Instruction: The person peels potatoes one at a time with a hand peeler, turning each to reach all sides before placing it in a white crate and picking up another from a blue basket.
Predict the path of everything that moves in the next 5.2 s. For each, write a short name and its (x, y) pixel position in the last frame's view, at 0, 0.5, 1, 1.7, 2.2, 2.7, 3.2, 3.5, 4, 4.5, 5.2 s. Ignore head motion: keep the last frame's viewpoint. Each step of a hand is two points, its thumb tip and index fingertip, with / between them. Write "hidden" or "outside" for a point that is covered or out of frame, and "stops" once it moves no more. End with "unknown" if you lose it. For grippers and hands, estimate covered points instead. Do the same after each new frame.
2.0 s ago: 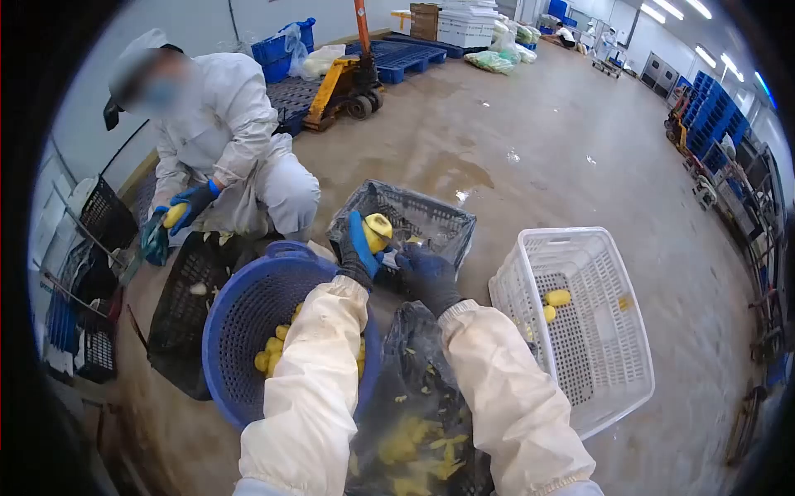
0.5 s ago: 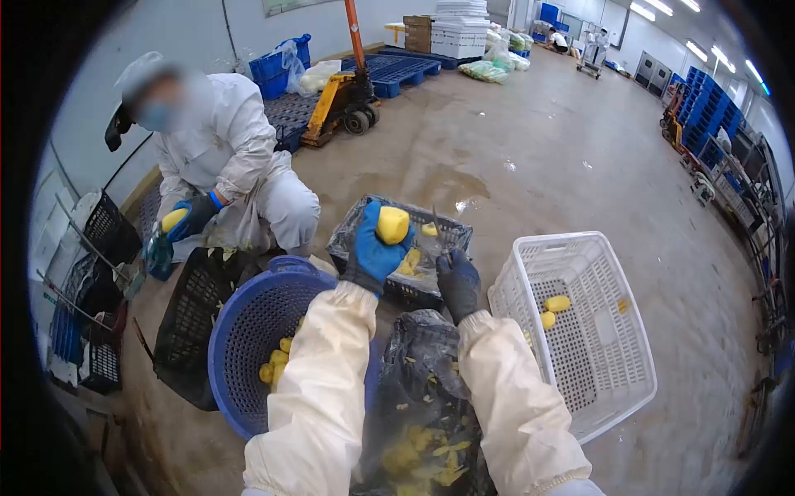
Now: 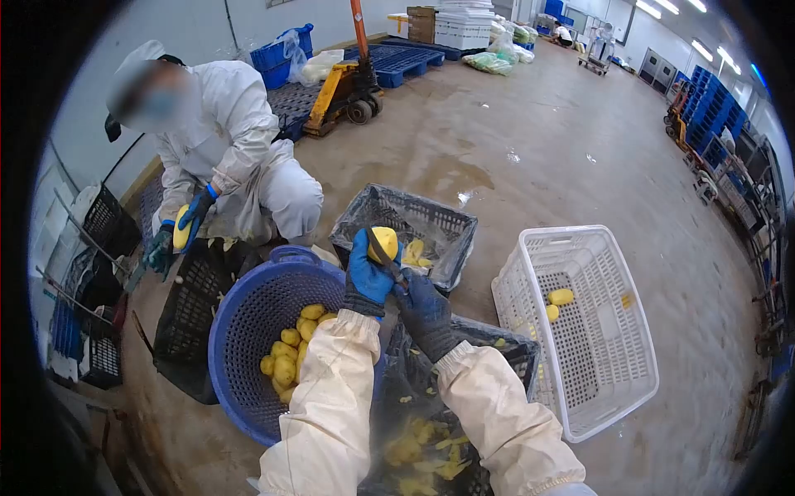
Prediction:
short trimmed potato: (384, 243) (365, 226) (391, 257) (365, 330) (341, 438) (284, 436) (352, 431) (383, 428) (368, 440) (395, 466) (401, 484)
wooden-handled knife: (394, 269) hidden hidden (493, 363) outside outside outside stops
metal hand peeler: hidden hidden hidden hidden hidden hidden (378, 490) (389, 469) (446, 445) (425, 454) (453, 464)
left hand: (357, 233)/(374, 228) (343, 215)/(357, 211) (379, 239)/(392, 239) (345, 309)/(365, 309) (311, 418)/(336, 420) (256, 422)/(273, 417) (329, 416)/(350, 411) (362, 425)/(386, 415) (347, 428)/(367, 419) (380, 455)/(401, 435) (396, 486)/(406, 439)
right hand: (397, 289)/(407, 275) (405, 237)/(413, 235) (429, 255)/(432, 250) (488, 343)/(487, 347) outside outside (373, 491)/(366, 476) (382, 475)/(382, 465) (445, 434)/(443, 429) (438, 450)/(427, 450) (471, 449)/(458, 453)

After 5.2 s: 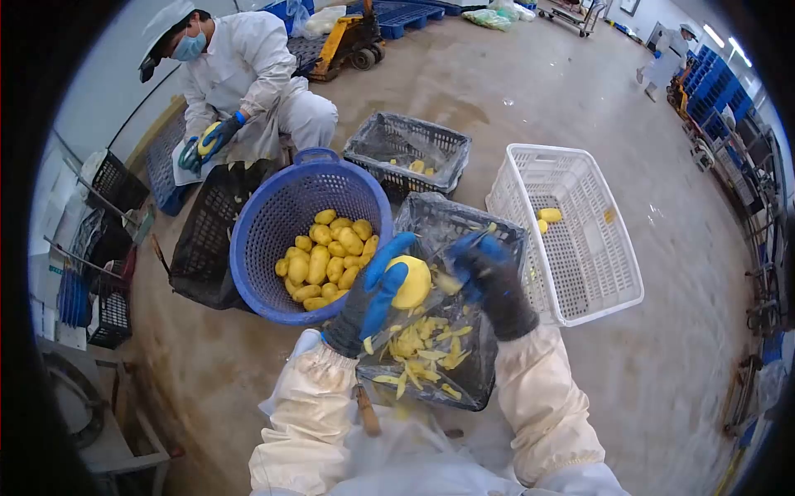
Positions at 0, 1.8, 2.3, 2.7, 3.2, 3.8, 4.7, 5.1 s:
short trimmed potato: (409, 283) (405, 290) (399, 267) (405, 273) (416, 281) (403, 268) (443, 281) (494, 259)
metal hand peeler: (452, 259) (449, 263) (423, 262) (425, 276) (474, 246) (468, 250) (506, 247) (506, 258)
left hand: (405, 269)/(413, 246) (401, 266)/(422, 266) (380, 250)/(410, 252) (391, 253)/(426, 260) (408, 274)/(423, 253) (400, 268)/(422, 246) (447, 273)/(457, 267) (341, 224)/(345, 226)
right hand: (466, 240)/(456, 249) (463, 237)/(453, 241) (442, 261)/(433, 267) (420, 280)/(416, 268) (473, 235)/(463, 243) (485, 237)/(471, 244) (511, 240)/(501, 243) (531, 238)/(513, 238)

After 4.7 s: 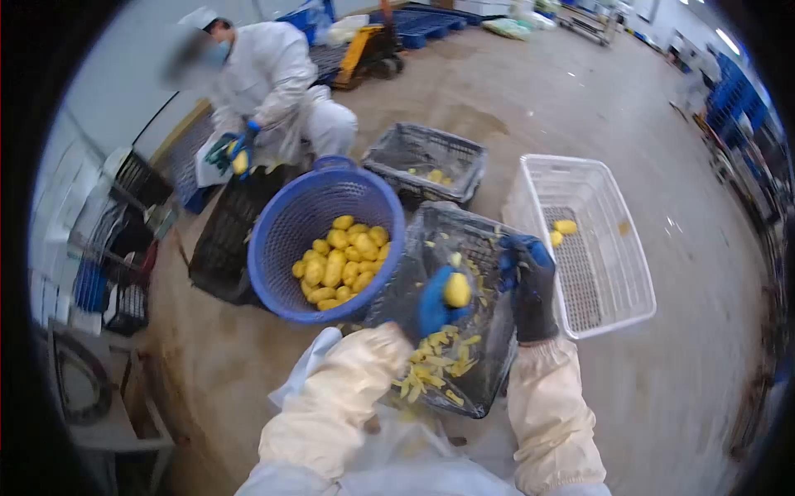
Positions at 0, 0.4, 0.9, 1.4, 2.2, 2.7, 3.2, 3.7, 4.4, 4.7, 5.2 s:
short trimmed potato: (457, 290) (508, 269) (568, 243) stops
metal hand peeler: (506, 254) (506, 265) (454, 245) (442, 250) (403, 291) (481, 256) (402, 298) (485, 253) (484, 249) (402, 302) (455, 265)
oval potato: hidden hidden hidden (327, 249) (397, 273) (411, 293) (401, 277) (415, 297) (412, 296) (404, 282) (412, 294)
left hand: (453, 279)/(464, 274) (354, 229)/(358, 231) (330, 276)/(316, 256) (338, 261)/(333, 240) (395, 268)/(415, 260) (393, 267)/(416, 267) (382, 254)/(412, 255) (393, 264)/(425, 268) (400, 267)/(439, 277) (385, 260)/(424, 267) (397, 273)/(422, 274)
right hand: (510, 247)/(501, 250) (530, 245)/(513, 245) (473, 240)/(461, 252) (456, 246)/(445, 254) (432, 269)/(434, 264) (485, 235)/(480, 238) (426, 282)/(424, 279) (484, 239)/(478, 245) (497, 236)/(487, 240) (403, 303)/(405, 299) (458, 249)/(455, 255)

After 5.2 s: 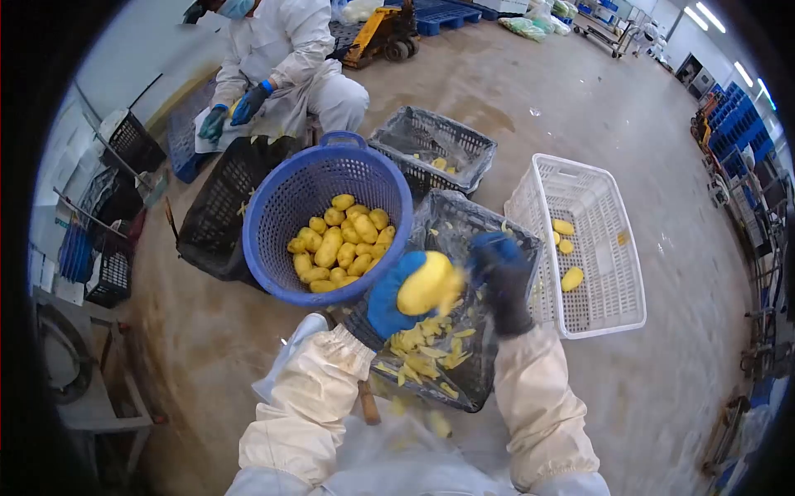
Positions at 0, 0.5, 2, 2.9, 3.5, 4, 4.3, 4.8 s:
metal hand peeler: (476, 258) (475, 271) (464, 265) (463, 254) (505, 247) (464, 262) (446, 260) (470, 258)
oval potato: (424, 284) (426, 274) (439, 289) (443, 287) (428, 274) (423, 275) (426, 277) (423, 272)
left hand: (411, 261)/(435, 264) (411, 246)/(437, 247) (447, 293)/(448, 265) (462, 313)/(440, 241) (410, 252)/(432, 243) (408, 249)/(437, 255) (414, 252)/(446, 257) (408, 247)/(434, 251)
right hand: (482, 242)/(477, 248) (481, 246)/(474, 253) (482, 252)/(471, 260) (494, 245)/(480, 248) (509, 239)/(502, 241) (475, 252)/(469, 257) (475, 253)/(468, 259) (474, 247)/(471, 249)

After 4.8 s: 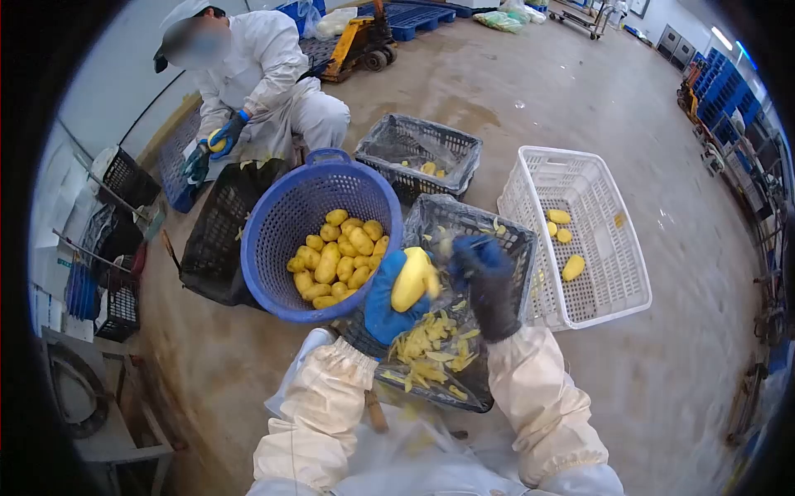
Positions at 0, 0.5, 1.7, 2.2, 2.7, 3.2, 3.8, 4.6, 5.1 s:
metal hand peeler: (456, 260) (409, 296) (454, 267) (411, 278) (452, 253) (455, 250) (457, 250) (416, 259) (522, 257)
oval potato: (411, 279) (406, 278) (419, 291) (408, 257) (405, 256) (395, 256) (388, 252) (388, 254) (440, 274)
left hand: (394, 256)/(421, 257) (409, 278)/(415, 256) (413, 274)/(441, 268) (387, 250)/(402, 247) (377, 243)/(397, 242) (369, 240)/(393, 239) (362, 238)/(392, 235) (367, 240)/(397, 232) (456, 264)/(469, 250)
right hand: (458, 249)/(456, 252) (440, 269)/(439, 267) (490, 238)/(478, 242) (423, 272)/(421, 275) (446, 243)/(445, 244) (451, 239)/(453, 236) (460, 238)/(456, 238) (436, 259)/(434, 253) (521, 253)/(518, 252)

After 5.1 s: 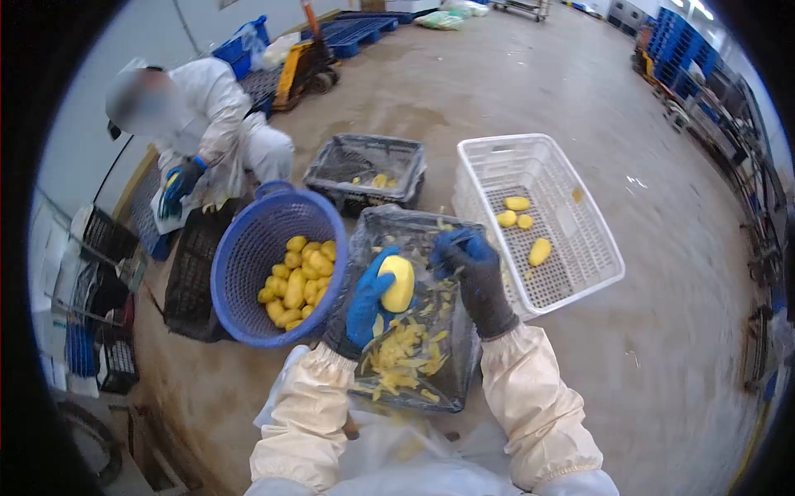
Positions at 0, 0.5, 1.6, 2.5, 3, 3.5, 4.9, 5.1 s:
metal hand peeler: (439, 254) (463, 252) (388, 232) (322, 355) (342, 307) (395, 264) (365, 280) (397, 262)
oval potato: (396, 283) (536, 263) (542, 273) stops
long large potato: hidden hidden hidden (318, 295) (335, 298) (344, 315) (337, 308) (344, 318)
left hand: (381, 272)/(397, 255) (467, 267)/(470, 257) (302, 287)/(286, 286) (295, 282)/(323, 272) (327, 290)/(345, 274) (331, 293)/(354, 282) (319, 286)/(357, 278) (333, 306)/(368, 286)
right hand: (436, 250)/(435, 250) (475, 237)/(464, 235) (399, 227)/(391, 231) (328, 357)/(325, 340) (354, 294)/(350, 291) (387, 256)/(384, 255) (383, 260)/(385, 261) (399, 254)/(395, 258)

